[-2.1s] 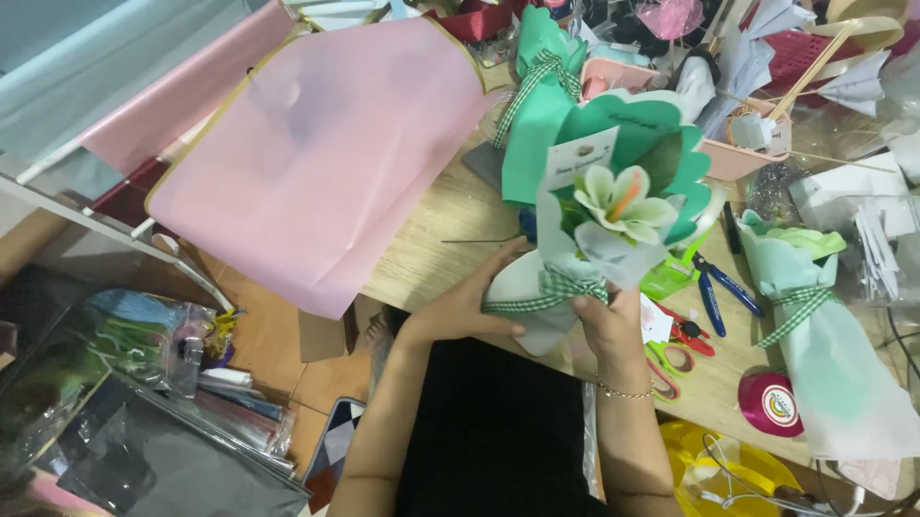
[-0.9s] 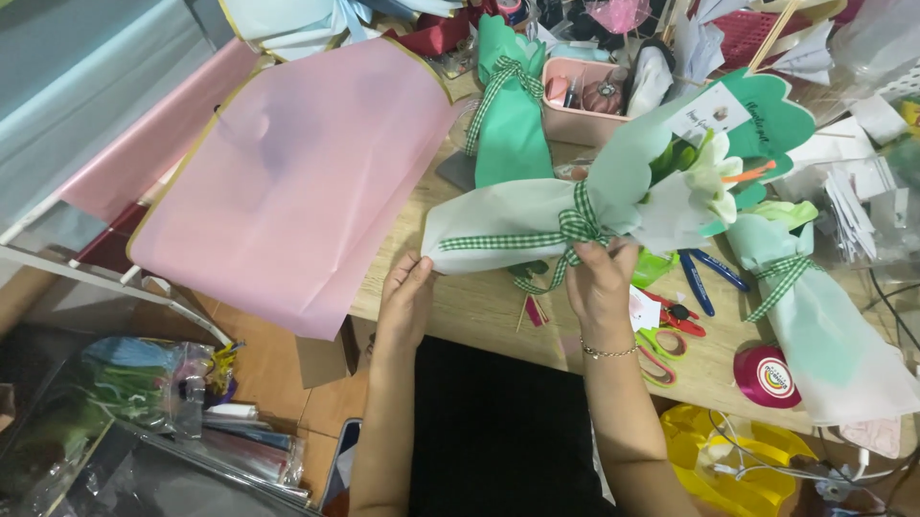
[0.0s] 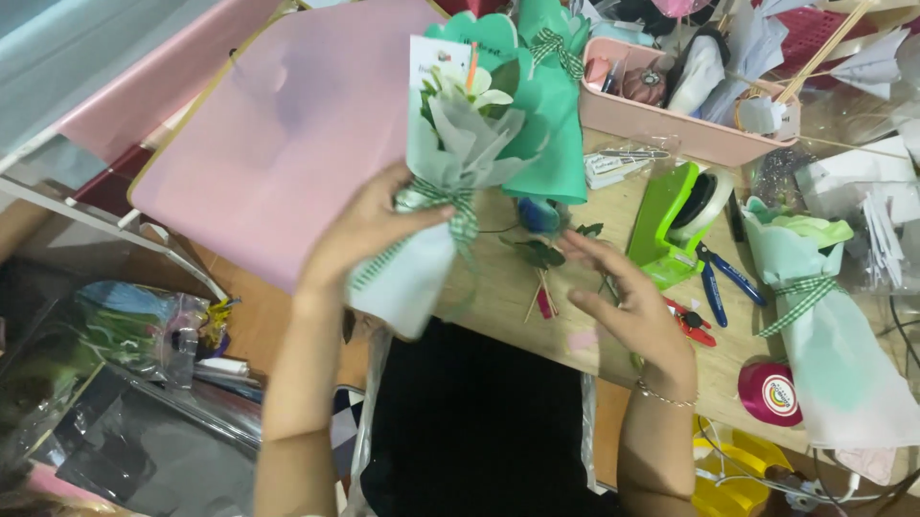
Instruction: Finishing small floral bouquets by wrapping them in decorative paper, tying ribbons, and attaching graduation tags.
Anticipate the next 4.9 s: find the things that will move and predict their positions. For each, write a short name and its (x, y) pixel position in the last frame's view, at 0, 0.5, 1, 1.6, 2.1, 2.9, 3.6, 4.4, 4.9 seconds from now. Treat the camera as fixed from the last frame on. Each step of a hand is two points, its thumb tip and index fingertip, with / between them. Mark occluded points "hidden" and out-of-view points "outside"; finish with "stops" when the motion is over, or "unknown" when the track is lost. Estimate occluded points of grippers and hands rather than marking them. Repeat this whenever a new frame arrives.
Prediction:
white lily bouquet with gingham ribbon: (443, 180) (375, 148) (369, 169) stops
green rose bouquet with gingham ribbon: (816, 313) (816, 313) (822, 289) (735, 281) (481, 294) (496, 254) (485, 251) stops
translucent white wrapping paper piece: (699, 72) (699, 72) (699, 72) (699, 72) (699, 72) (699, 72) (721, 67) (743, 65) (780, 140)
left hand: (460, 222)/(449, 180) (382, 152)/(373, 136) (438, 195)/(435, 142) (588, 374)/(608, 304) (461, 321)/(443, 282) (464, 259)/(454, 243) (685, 92)/(697, 80) (698, 93)/(699, 56) (660, 223)/(687, 183)
right hand: (565, 296)/(564, 230) (805, 285)/(838, 268) (795, 294)/(851, 278) (649, 324)/(755, 267) (477, 344)/(506, 277) (756, 105)/(750, 91) (713, 92)/(722, 76) (788, 53)/(790, 57) (834, 114)/(831, 89)

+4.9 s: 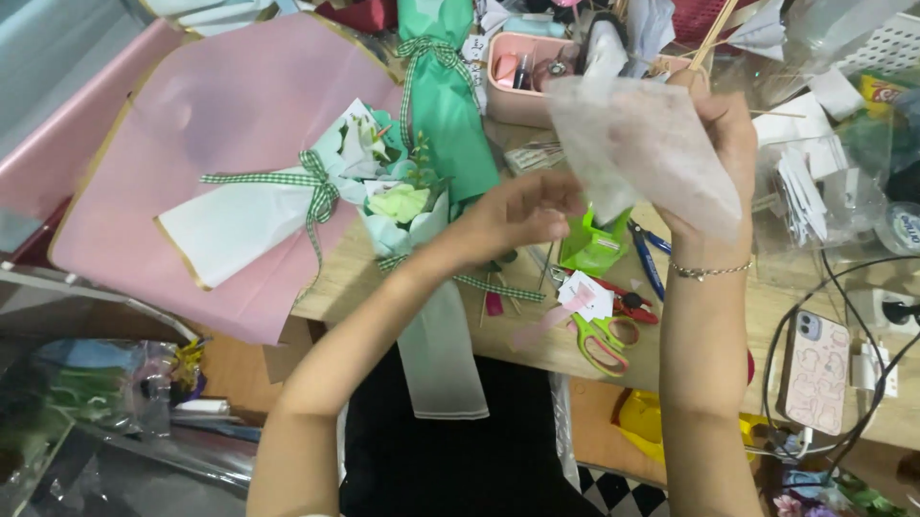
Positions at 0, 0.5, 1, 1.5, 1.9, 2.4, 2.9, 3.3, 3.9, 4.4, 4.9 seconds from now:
translucent white wrapping paper piece: (640, 144) (477, 340) (341, 500) outside (344, 504) (351, 483) outside outside (349, 512) (479, 428) (602, 286)
left hand: (559, 230)/(580, 189) (463, 338)/(458, 284) (334, 396)/(402, 382) (376, 432)/(406, 424) (381, 442)/(394, 438) (369, 435)/(387, 424) (369, 441)/(394, 435) (400, 466)/(403, 443) (393, 433)/(399, 443) (517, 380)/(507, 349) (584, 283)/(590, 268)
right hand: (693, 111)/(684, 89) (536, 287)/(523, 290) (400, 479)/(404, 483) (419, 463)/(405, 460) (406, 434)/(397, 398) (397, 447)/(401, 411) (409, 458)/(402, 450) (403, 447)/(406, 444) (416, 441)/(404, 445) (512, 370)/(504, 375) (653, 267)/(652, 252)

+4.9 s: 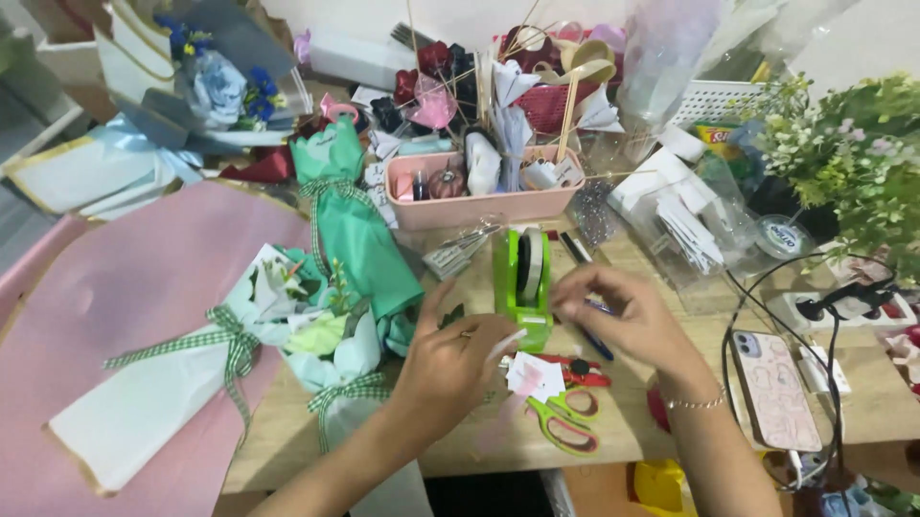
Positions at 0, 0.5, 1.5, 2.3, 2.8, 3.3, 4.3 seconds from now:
translucent white wrapping paper piece: (503, 346) (470, 311) (425, 343) (371, 454) (379, 453) (381, 452) (374, 419)
thin wooden skewer: hidden hidden (584, 132) (405, 429) (407, 429) (407, 431) hidden
left hand: (508, 345)/(507, 329) (470, 309)/(467, 306) (439, 345)/(438, 337) (387, 445)/(381, 439) (395, 453)/(390, 436) (396, 449)/(389, 437) (397, 409)/(405, 411)
right hand: (565, 312)/(560, 299) (554, 158)/(548, 159) (609, 117)/(604, 111) (429, 438)/(408, 424) (433, 433)/(418, 429) (427, 432)/(411, 430) (408, 405)/(399, 401)

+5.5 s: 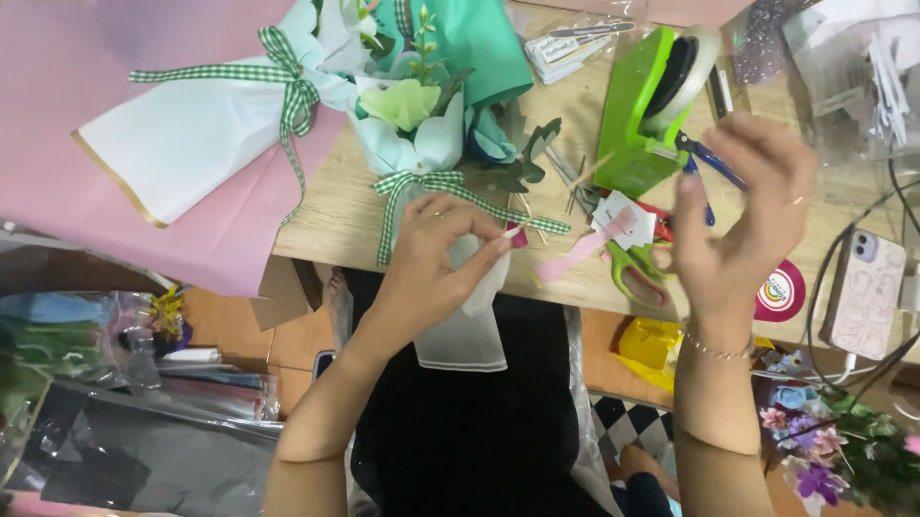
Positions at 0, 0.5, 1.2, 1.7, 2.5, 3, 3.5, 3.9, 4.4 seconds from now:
translucent white wrapping paper piece: (482, 270) (468, 285) (464, 285) (425, 303) (465, 291) (466, 298) stops
thin wooden skewer: (569, 187) (521, 199) (513, 201) (422, 204) (539, 229) (533, 227) (540, 241) (554, 264) (560, 269)
left hand: (503, 250)/(496, 247) (485, 258)/(476, 257) (484, 255)/(476, 256) (425, 271)/(414, 274) (489, 269)/(492, 262) (488, 276)/(488, 269) (488, 272)/(498, 270) (487, 273)/(498, 276) (482, 273)/(492, 263)
right hand: (686, 174)/(708, 137) (698, 113)/(766, 53) (641, 193)/(671, 172) (679, 184)/(685, 187) (500, 276)/(504, 266) (500, 266)/(505, 259) (511, 268)/(518, 270) (502, 267)/(495, 263) (499, 260)/(493, 264)

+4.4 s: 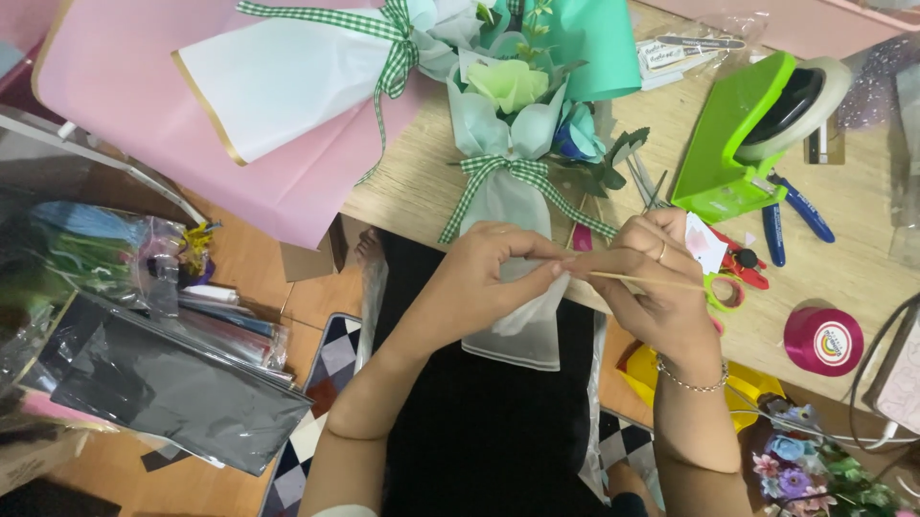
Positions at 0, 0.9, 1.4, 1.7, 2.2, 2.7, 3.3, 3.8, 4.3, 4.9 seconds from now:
translucent white wrapping paper piece: (532, 299) (532, 339) (552, 293) (558, 282) (565, 283) (566, 283) (546, 290) (532, 293) (550, 283) (572, 271)
thin wooden skewer: (640, 279) (662, 304) (629, 268) (648, 257) (649, 284) (657, 277) (660, 263) (654, 273) (656, 280) (653, 268)
left hand: (555, 269)/(564, 260) (567, 318)/(581, 329) (598, 313)/(569, 253) (581, 286)/(574, 251) (567, 264)/(563, 267) (565, 273)/(552, 276) (569, 284)/(561, 285) (555, 286)/(566, 287) (580, 258)/(553, 266) (561, 252)/(549, 262)
right hand: (574, 259)/(568, 261) (586, 307)/(588, 305) (578, 275)/(576, 268) (586, 280)/(592, 277) (576, 295)/(585, 283) (579, 296)/(581, 282) (593, 288)/(587, 280) (569, 287)/(572, 278) (568, 289)/(578, 280) (616, 273)/(597, 266)

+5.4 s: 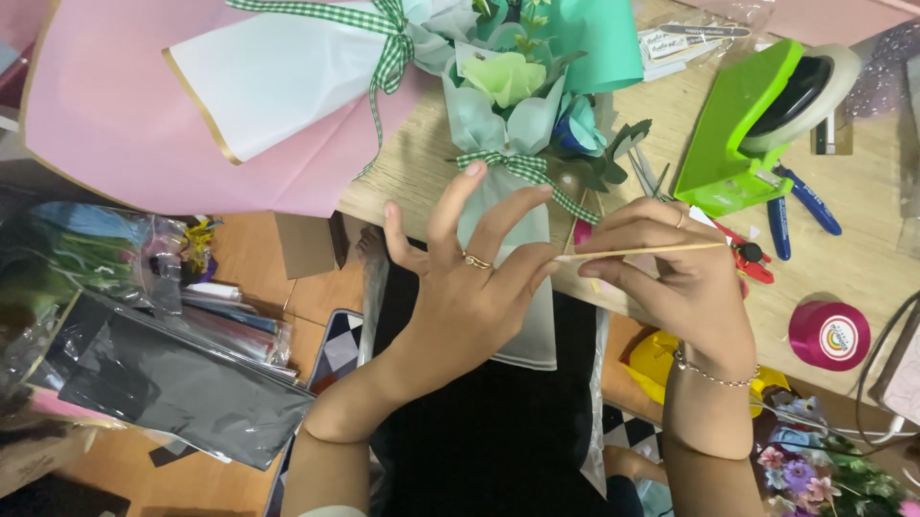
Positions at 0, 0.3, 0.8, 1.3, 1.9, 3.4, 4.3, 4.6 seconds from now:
translucent white wrapping paper piece: (558, 261) (560, 264) (541, 279) (557, 263) hidden hidden (557, 181) (527, 223)
thin wooden skewer: (644, 251) (646, 255) (637, 257) (642, 265) (648, 259) (621, 268) (618, 189) (576, 222)
left hand: (549, 244)/(538, 253) (555, 262)/(551, 264) (567, 281)/(568, 232) (560, 245)/(535, 256) (559, 245)/(550, 244) (591, 268)/(575, 243) (435, 215)/(453, 185) (561, 246)/(524, 212)
right hand: (586, 278)/(584, 252) (598, 265)/(586, 251) (568, 282)/(568, 269) (584, 273)/(572, 259) (576, 271)/(574, 261) (559, 280)/(591, 266) (626, 189)/(620, 185) (587, 219)/(580, 218)

